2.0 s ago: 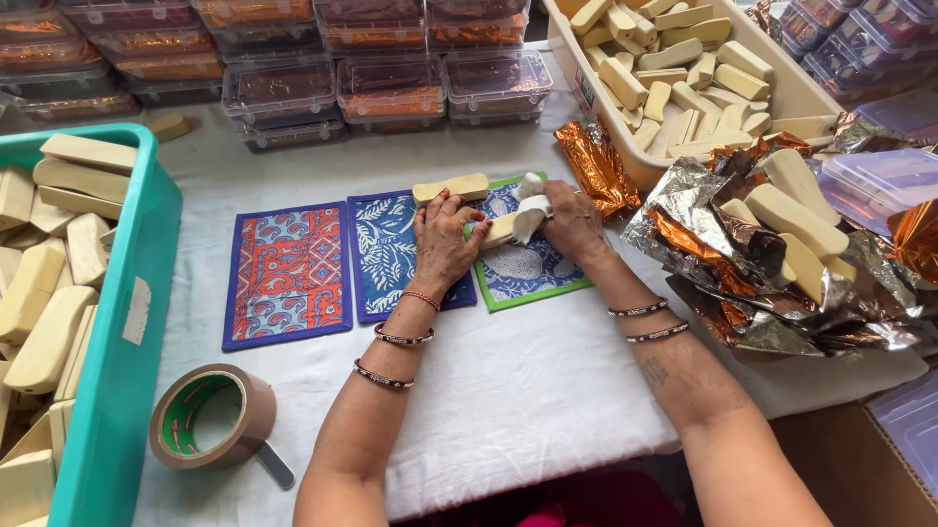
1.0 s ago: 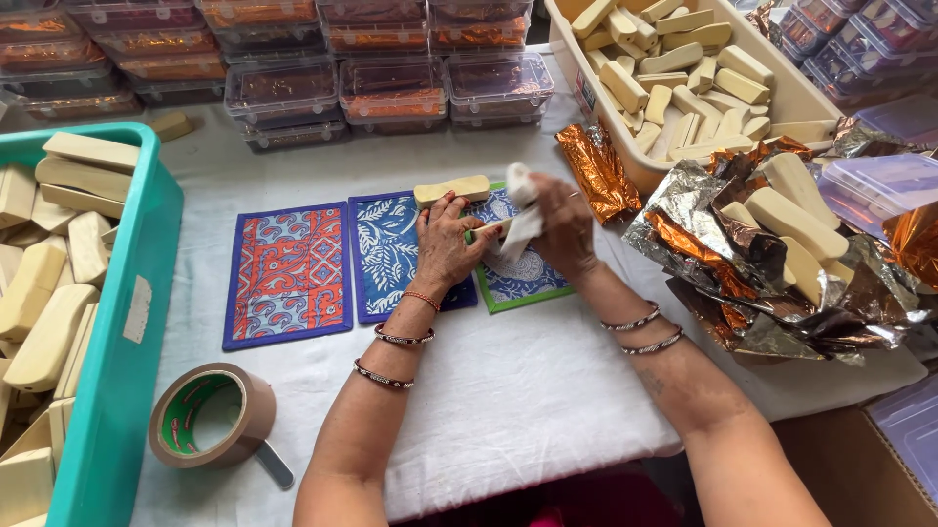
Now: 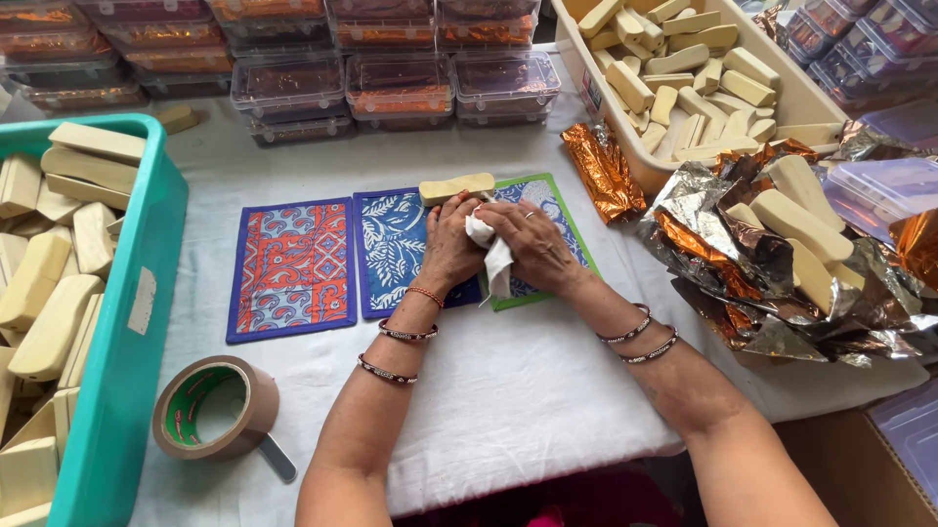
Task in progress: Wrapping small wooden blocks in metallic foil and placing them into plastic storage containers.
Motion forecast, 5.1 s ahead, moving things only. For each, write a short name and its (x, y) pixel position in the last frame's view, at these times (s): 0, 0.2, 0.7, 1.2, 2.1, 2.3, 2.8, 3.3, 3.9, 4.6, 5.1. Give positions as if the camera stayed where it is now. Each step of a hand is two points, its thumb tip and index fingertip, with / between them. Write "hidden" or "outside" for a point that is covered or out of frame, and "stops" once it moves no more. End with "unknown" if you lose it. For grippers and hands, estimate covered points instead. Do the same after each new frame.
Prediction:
white wiping cloth: (494, 252) (505, 234) (503, 237) (551, 197) (531, 209) (490, 254) (531, 213) (504, 235) (494, 246) (493, 247) (537, 209)
pale wooden block: (492, 224) (486, 228) (481, 232) (500, 220) (495, 226) (496, 226) (497, 225) (483, 229) hidden hidden (506, 212)
left hand: (501, 243)/(489, 209) (494, 238)/(488, 219) (493, 240)/(483, 210) (504, 241)/(483, 219) (504, 247)/(485, 222) (502, 242)/(483, 215) (506, 246)/(485, 222) (496, 239)/(483, 222) (499, 240)/(489, 219) (485, 217)/(483, 220) (493, 222)/(482, 209)
right hand: (492, 252)/(485, 213) (505, 237)/(505, 204) (503, 234)/(502, 199) (555, 198)/(559, 174) (535, 202)/(539, 178) (490, 241)/(486, 209) (543, 206)/(543, 186) (505, 243)/(507, 209) (494, 250)/(491, 213) (494, 246)/(492, 210) (548, 210)/(551, 190)

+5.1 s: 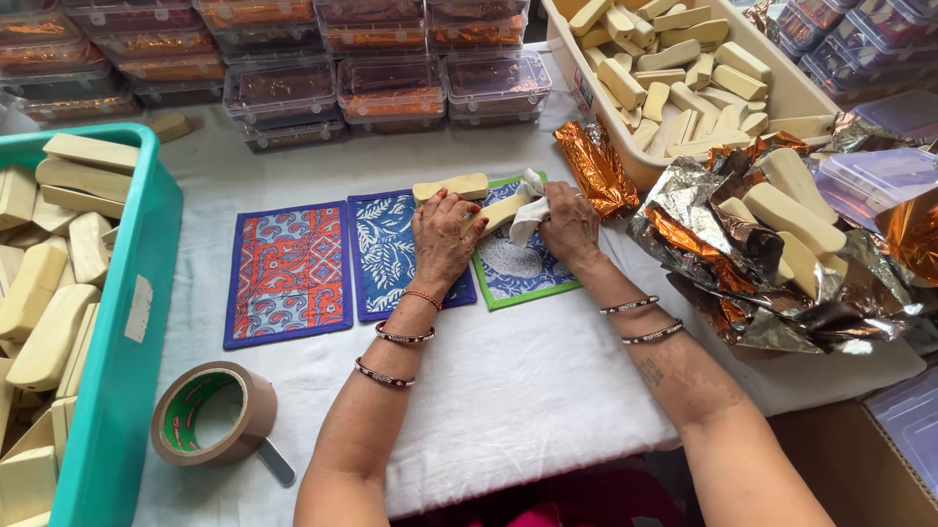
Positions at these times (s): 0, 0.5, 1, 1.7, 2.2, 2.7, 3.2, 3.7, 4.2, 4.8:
white wiping cloth: (531, 209) (484, 254) (521, 215) (529, 206) (547, 185) (491, 233) (541, 200) (500, 227) (542, 202) (581, 181)
pale wooden block: (500, 212) (497, 219) (493, 225) (482, 208) (477, 207) (493, 220) (511, 234) (484, 237) (490, 214) (490, 213)
pale wooden block: (450, 189) (450, 189) (450, 189) (450, 187) (457, 184) (514, 193) (499, 204) (477, 211) (470, 191) (470, 189)
left hand: (487, 223)/(476, 210) (485, 236)/(479, 210) (500, 248)/(482, 226) (487, 229)/(459, 214) (477, 233)/(455, 209) (492, 256)/(490, 226) (507, 260)/(490, 229) (497, 254)/(486, 226) (489, 240)/(467, 216) (491, 240)/(468, 216)
right hand: (542, 210)/(544, 190) (489, 242)/(479, 218) (527, 207)/(531, 190) (546, 206)/(544, 185) (564, 189)/(566, 175) (498, 240)/(495, 205) (561, 204)/(556, 177) (506, 235)/(500, 195) (555, 207)/(564, 172) (560, 199)/(566, 192)

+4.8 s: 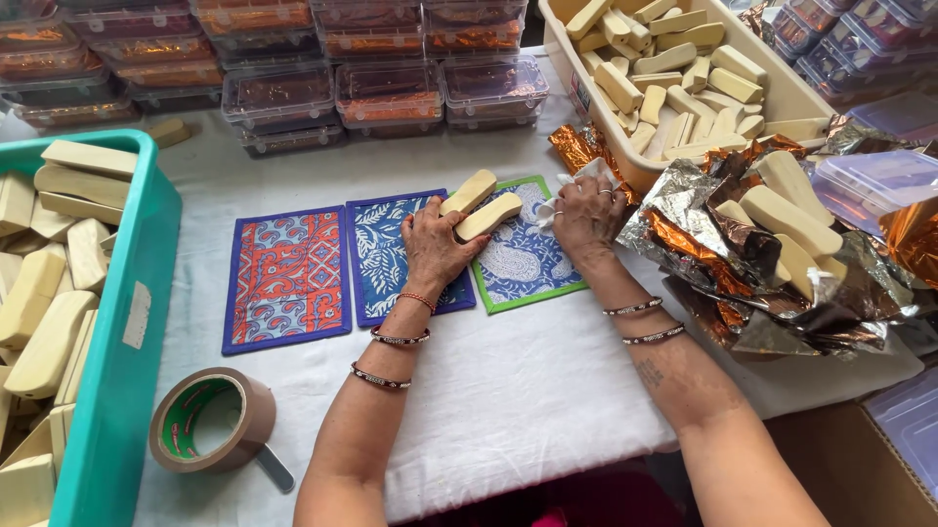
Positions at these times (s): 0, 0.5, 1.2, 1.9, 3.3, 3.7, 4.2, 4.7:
white wiping cloth: (577, 184) (599, 196) stops
pale wooden block: (488, 217) (502, 245) (497, 224) (492, 227) (476, 222) (492, 189) (493, 197) (482, 194)
pale wooden block: (467, 193) (497, 215) (529, 174) (499, 205) (500, 205) (528, 178) (514, 195) (518, 191)
left hand: (489, 243)/(466, 220) (499, 267)/(491, 237) (489, 246)/(472, 219) (488, 245)/(464, 185) (476, 235)/(468, 189) (493, 219)/(479, 190) (497, 229)/(487, 189) (484, 213)/(483, 190)
right hand: (557, 203)/(563, 196) (515, 221)/(512, 191) (544, 187)/(552, 172) (517, 210)/(518, 193) (513, 227)/(514, 193) (527, 201)/(530, 187) (504, 224)/(512, 204) (529, 202)/(515, 187)

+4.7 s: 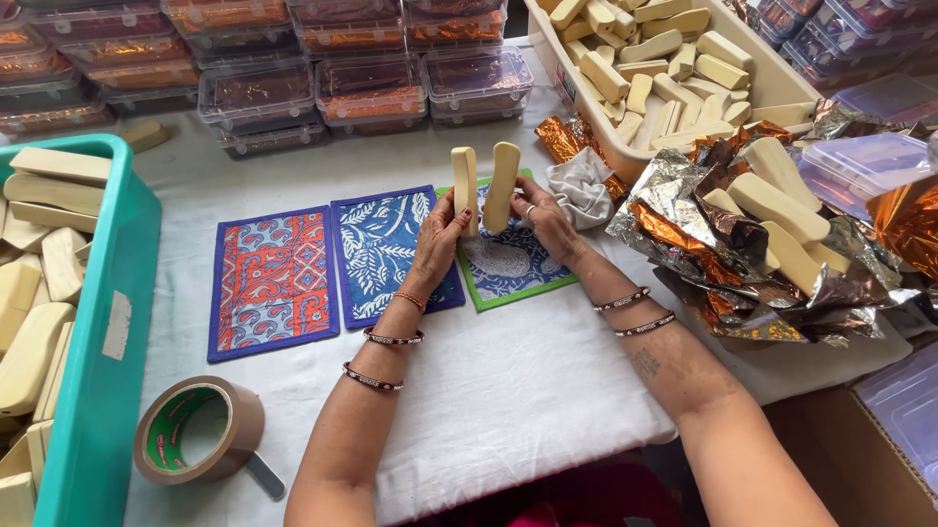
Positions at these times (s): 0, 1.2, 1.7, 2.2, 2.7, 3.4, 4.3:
pale wooden block: (465, 190) (476, 196) (487, 222) stops
pale wooden block: (501, 186) (494, 199) (482, 206) (480, 215) stops
left hand: (467, 209)/(466, 186) (486, 216)/(468, 183) (481, 242)/(475, 197) (489, 244)/(469, 207) (489, 247)/(470, 196) (485, 246)/(476, 200) (493, 249)/(472, 194)
right hand: (513, 197)/(498, 182) (500, 214)/(488, 186) (499, 220)/(508, 160) (490, 213)/(491, 187) (512, 190)/(500, 182) (493, 208)/(485, 191) (501, 197)/(499, 182)

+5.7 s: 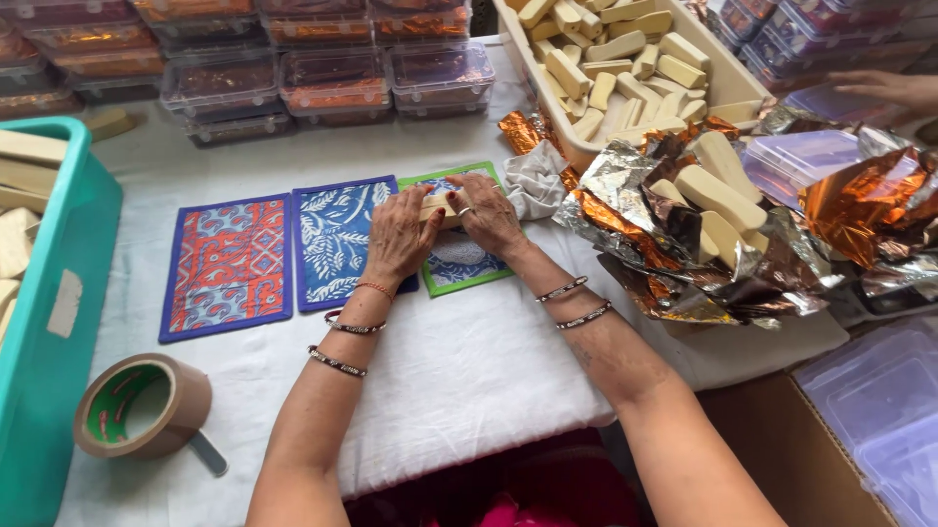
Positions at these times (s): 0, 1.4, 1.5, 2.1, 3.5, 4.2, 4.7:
copper and silver foil sheet: (676, 224) (663, 222) (691, 195) (465, 128) (423, 172) (400, 183) (421, 190)
left hand: (442, 211)/(428, 187) (430, 209)/(424, 191) (430, 209)/(424, 193) (422, 204)/(416, 186) (383, 178)/(376, 205) (388, 193)/(395, 206) (381, 201)/(373, 215)
right hand: (446, 195)/(448, 177) (670, 210)/(665, 205) (706, 193)/(705, 185) (556, 150)/(552, 149) (491, 169)/(492, 175) (423, 235)/(435, 169) (480, 185)/(488, 179)

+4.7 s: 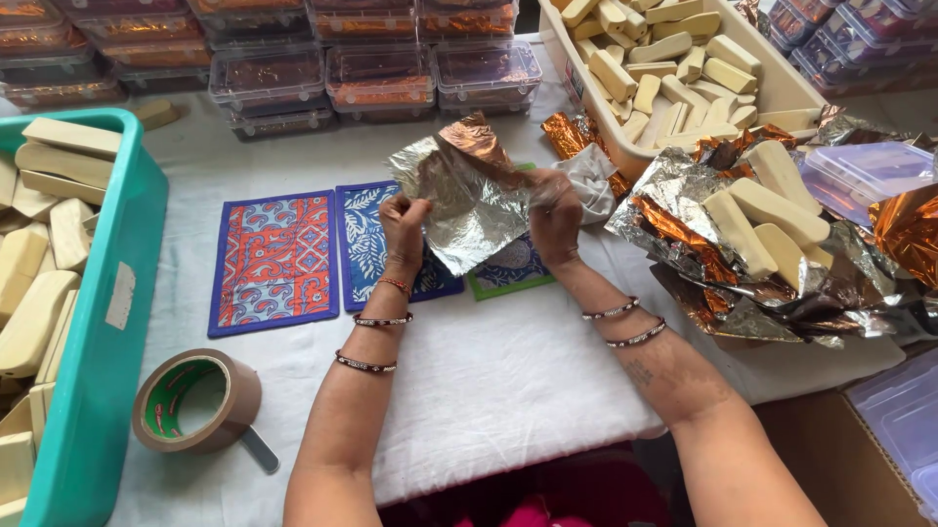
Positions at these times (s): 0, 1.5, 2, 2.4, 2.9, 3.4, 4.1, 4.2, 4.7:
pale wooden block: hidden (502, 205) (540, 169) (502, 190) (511, 191) (498, 188) (500, 227) (503, 229) (513, 227)
pale wooden block: hidden (506, 192) (552, 153) (506, 173) (520, 177) (498, 169) (501, 213) (505, 214) (511, 214)
copper and silver foil sheet: (466, 193) (449, 158) (467, 181) (514, 158) (512, 185) (482, 171) stops
left hand: (425, 204)/(418, 217) (467, 213)/(450, 194) (500, 234)/(491, 242) (534, 282)/(529, 254) (502, 254)/(493, 211) (469, 207)/(465, 208) (503, 245)/(492, 199) (506, 253)/(495, 215) (496, 241)/(490, 229)
right hand: (527, 191)/(535, 184) (500, 218)/(515, 182) (531, 172)/(570, 150) (499, 204)/(520, 174) (512, 203)/(535, 177) (495, 201)/(516, 169) (510, 185)/(494, 192) (513, 185)/(497, 194) (518, 190)/(499, 198)

